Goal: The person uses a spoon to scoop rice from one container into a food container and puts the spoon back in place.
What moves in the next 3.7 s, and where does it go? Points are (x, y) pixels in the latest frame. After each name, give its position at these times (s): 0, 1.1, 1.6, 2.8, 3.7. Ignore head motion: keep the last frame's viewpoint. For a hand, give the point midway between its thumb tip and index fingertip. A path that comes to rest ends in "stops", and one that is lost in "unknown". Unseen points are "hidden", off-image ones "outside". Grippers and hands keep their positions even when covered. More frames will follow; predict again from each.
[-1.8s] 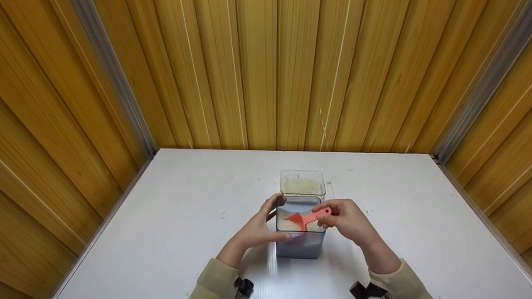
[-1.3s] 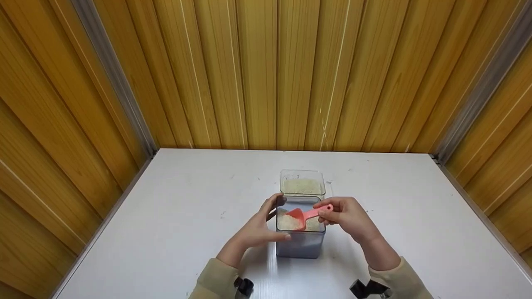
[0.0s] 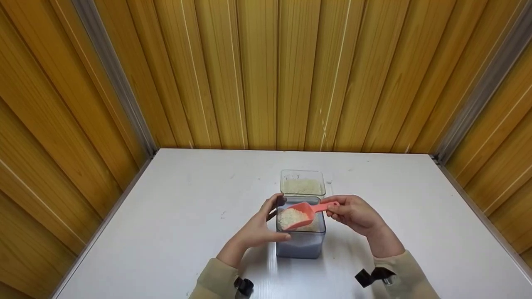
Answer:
pink plastic scoop: (308, 212) (314, 199) (319, 182) (315, 182) (325, 174)
right hand: (327, 208) (338, 198) (344, 187) (332, 182) (343, 179)

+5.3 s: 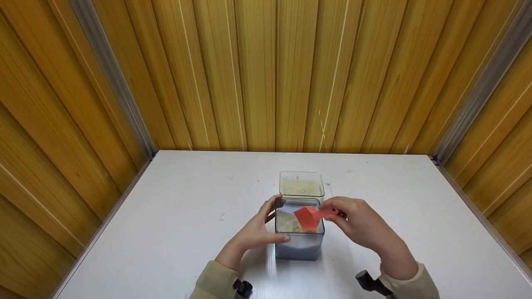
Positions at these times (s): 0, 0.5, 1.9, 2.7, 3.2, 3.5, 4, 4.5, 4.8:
pink plastic scoop: (313, 217) (308, 220) (302, 218) (306, 213) (312, 205) (315, 196) (323, 177) (326, 184) (327, 185)
right hand: (326, 218) (319, 223) (319, 213) (325, 209) (333, 204) (338, 195) (346, 183) (345, 187) (342, 188)

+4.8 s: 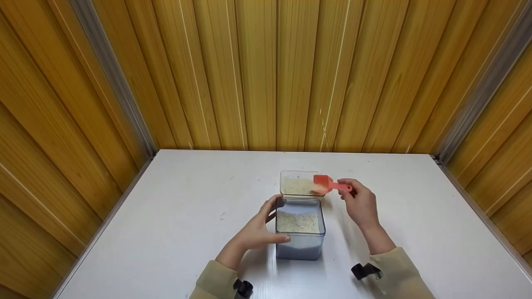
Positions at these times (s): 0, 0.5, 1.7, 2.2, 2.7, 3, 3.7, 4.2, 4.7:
pink plastic scoop: (328, 184) (331, 180) (310, 218) (303, 222) (303, 219) (302, 218) (306, 214) (309, 210) (316, 194)
right hand: (344, 188) (346, 185) (321, 219) (317, 221) (318, 215) (320, 213) (325, 210) (331, 206) (340, 193)

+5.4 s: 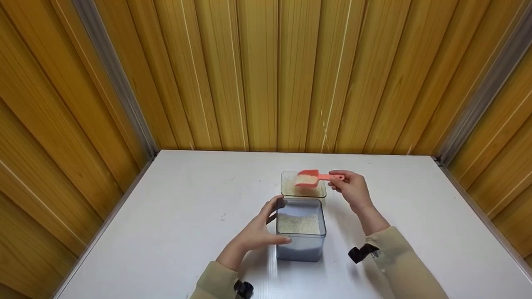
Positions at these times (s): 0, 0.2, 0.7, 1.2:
right hand: (335, 178) (331, 178) (336, 174) (347, 177)

